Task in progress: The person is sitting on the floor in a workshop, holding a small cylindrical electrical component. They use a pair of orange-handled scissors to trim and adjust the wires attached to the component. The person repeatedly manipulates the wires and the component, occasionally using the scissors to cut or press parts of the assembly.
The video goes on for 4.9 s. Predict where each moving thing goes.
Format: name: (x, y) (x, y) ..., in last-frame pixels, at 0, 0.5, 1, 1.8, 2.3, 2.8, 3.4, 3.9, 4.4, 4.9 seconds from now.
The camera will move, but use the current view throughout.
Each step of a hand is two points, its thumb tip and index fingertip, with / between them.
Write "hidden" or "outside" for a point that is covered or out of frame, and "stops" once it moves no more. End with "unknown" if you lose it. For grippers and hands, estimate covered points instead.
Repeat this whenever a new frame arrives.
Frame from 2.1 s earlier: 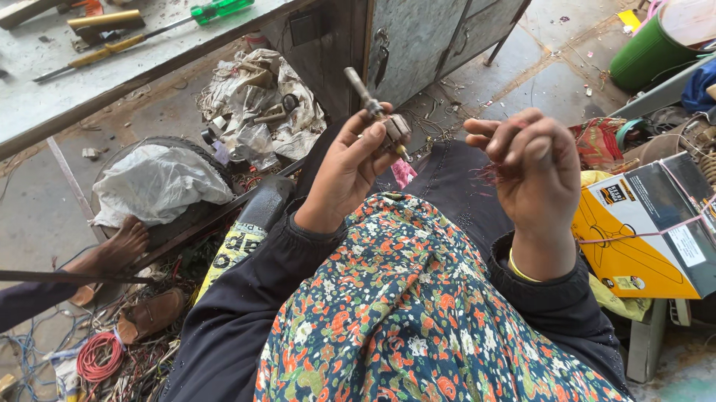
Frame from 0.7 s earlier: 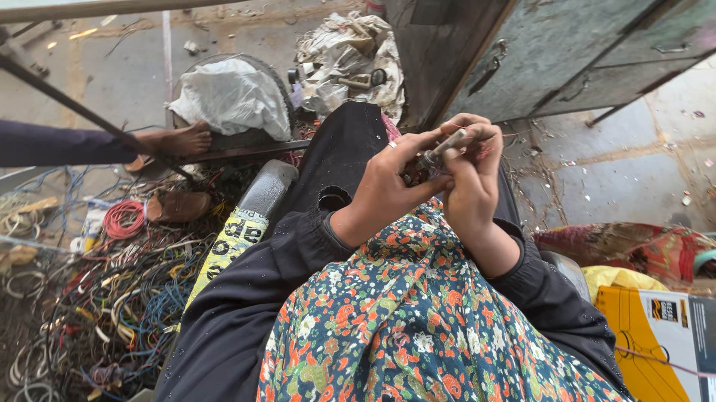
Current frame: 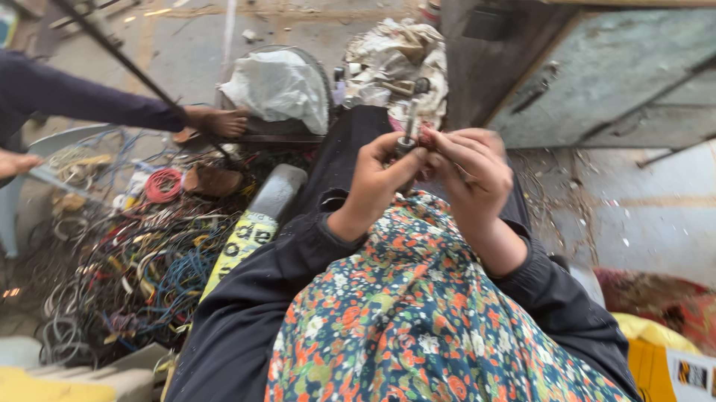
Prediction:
motor armature with metal shaft: (406, 147) (407, 137) (412, 145) (425, 153) (420, 153) (414, 159) (437, 168) (436, 167) (433, 168) (414, 166)
left hand: (419, 153)/(426, 147) (425, 134)/(433, 141) (431, 140)/(447, 121) (443, 161)/(454, 126) (440, 162)/(441, 157) (445, 162)/(447, 149) (461, 177)/(464, 172) (459, 177)/(461, 165) (456, 181)/(455, 146) (429, 152)/(450, 134)
right hand: (435, 156)/(441, 135) (414, 152)/(414, 121) (494, 101)/(482, 121) (462, 137)/(444, 140) (438, 145)/(452, 132) (442, 151)/(451, 155) (488, 122)/(480, 124) (466, 134)/(454, 115) (466, 134)/(456, 99) (450, 138)/(445, 103)

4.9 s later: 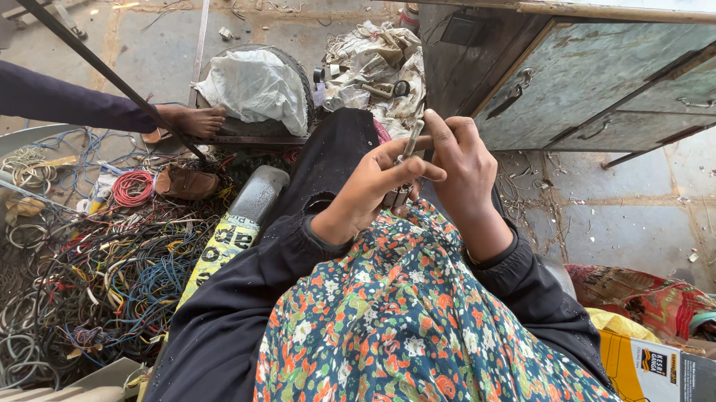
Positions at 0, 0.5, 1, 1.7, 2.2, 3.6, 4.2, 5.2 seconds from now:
motor armature with metal shaft: (401, 173) (413, 176) (362, 137) (406, 164) (409, 167) (384, 158) stops
left hand: (416, 161)/(437, 142) (438, 189)/(434, 178) (387, 131)/(389, 125) (425, 166)/(430, 163) (430, 177)/(439, 163) (397, 134)/(409, 141) stops
right hand: (436, 146)/(432, 111) (424, 154)/(430, 112) (422, 163)/(407, 158) (452, 148)/(458, 143) (457, 136)/(444, 127) (482, 119)/(497, 111) (449, 156)/(465, 117) (490, 114)/(471, 117)

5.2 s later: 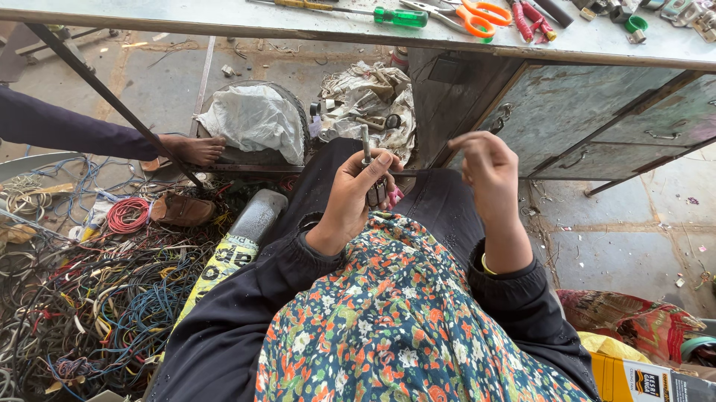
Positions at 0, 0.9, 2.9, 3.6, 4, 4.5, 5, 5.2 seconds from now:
motor armature with metal shaft: (373, 179) (363, 173) (324, 121) (380, 155) (358, 156) (345, 154) (341, 152) (336, 153)
orange-handled scissors: (472, 13) (472, 13) (472, 13) (472, 13) (472, 13) (465, 26) (493, 23) (455, 118)
left hand: (383, 156)/(394, 163) (372, 150)/(381, 154) (332, 141)/(322, 107) (369, 168)/(380, 138) (344, 150)/(363, 131) (326, 143)/(354, 131) (324, 151)/(346, 132) (325, 154)/(342, 135)
right hand: (469, 140)/(453, 143) (461, 135)/(454, 113) unknown

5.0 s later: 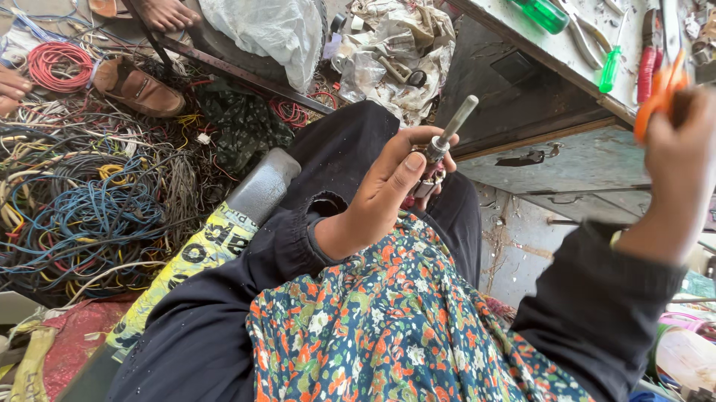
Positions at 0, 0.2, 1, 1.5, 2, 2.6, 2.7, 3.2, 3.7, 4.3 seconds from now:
motor armature with metal shaft: (431, 165) (429, 167) (447, 234) (467, 243) (454, 221) (450, 214) (449, 214) (434, 205) (463, 211) (507, 259)
orange-handled scissors: (669, 73) (579, 182) (490, 353) (513, 359) (504, 368) (499, 348) (496, 343) (516, 334) (520, 368) (538, 379)
left hand: (414, 157)/(445, 140) (417, 166)/(444, 145) (429, 227)/(461, 215) (490, 272)/(498, 237) (470, 237)/(478, 216) (471, 234)/(479, 199) (471, 234)/(480, 199) (433, 192)/(457, 173) (477, 249)/(479, 169) (509, 285)/(524, 234)
right hand: (650, 116)/(660, 106) (562, 214)/(563, 198) (503, 383)/(476, 338) (535, 371)/(472, 336) (525, 373)/(465, 334) (489, 351)/(471, 314) (480, 344)/(473, 312) (483, 341)/(493, 308) (527, 385)/(494, 328) outside/(511, 344)

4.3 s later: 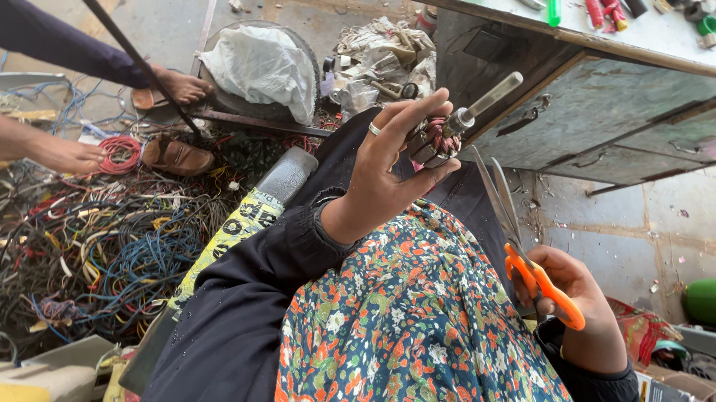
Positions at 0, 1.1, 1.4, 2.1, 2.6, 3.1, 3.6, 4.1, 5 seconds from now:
motor armature with metal shaft: (440, 136) (511, 156) (526, 172) (527, 156) (497, 162) (478, 153) (487, 150) (481, 158) (465, 165)
orange-handled scissors: (518, 255) (524, 307) (529, 322) (525, 310) (515, 318) (496, 300) (510, 295) (502, 308) (490, 268)
left hand: (457, 166)/(438, 101) (484, 176)/(526, 135) (503, 191)/(543, 153) (509, 167)/(541, 142) (495, 171)/(519, 151) (469, 157)/(487, 139) (491, 166)/(511, 143) (487, 149)/(504, 182) (456, 123)/(481, 169)
right hand: (550, 307)/(518, 267) (545, 372)/(526, 333) (551, 386)/(528, 347) (530, 366)/(519, 330) (545, 381)/(514, 345) (480, 345)/(493, 313) (492, 345)/(509, 314) (506, 358)/(505, 327) (469, 312)/(490, 291)

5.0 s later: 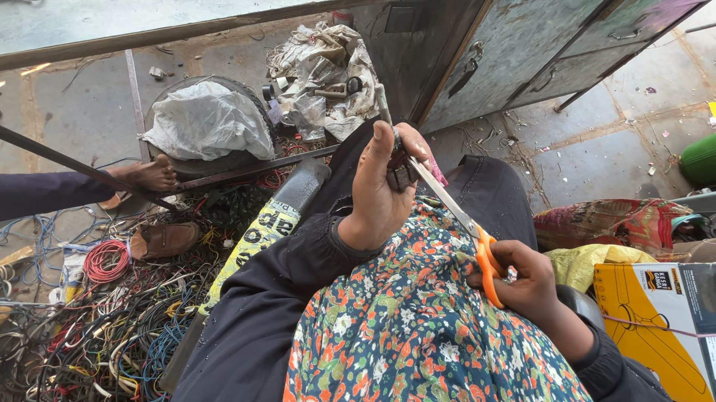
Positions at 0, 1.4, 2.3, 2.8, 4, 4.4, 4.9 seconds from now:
motor armature with metal shaft: (398, 160) (335, 183) (290, 207) (298, 216) (308, 192) (288, 183) (300, 157)
orange-handled scissors: (477, 232) (467, 221) (434, 214) (442, 220) (421, 207) (423, 185) (415, 4)
left hand: (372, 126)/(416, 157) (301, 187)/(367, 165) (267, 231)/(318, 182) (291, 249)/(320, 186) (254, 151)/(313, 189) (226, 164)/(299, 170) (253, 145)/(307, 134)
right hand: (474, 281)/(485, 253) (483, 266)/(481, 231) (457, 255)/(447, 220) (467, 260)/(456, 226) (433, 246)/(435, 214) (439, 225)/(436, 199) (430, 40)/(433, 24)

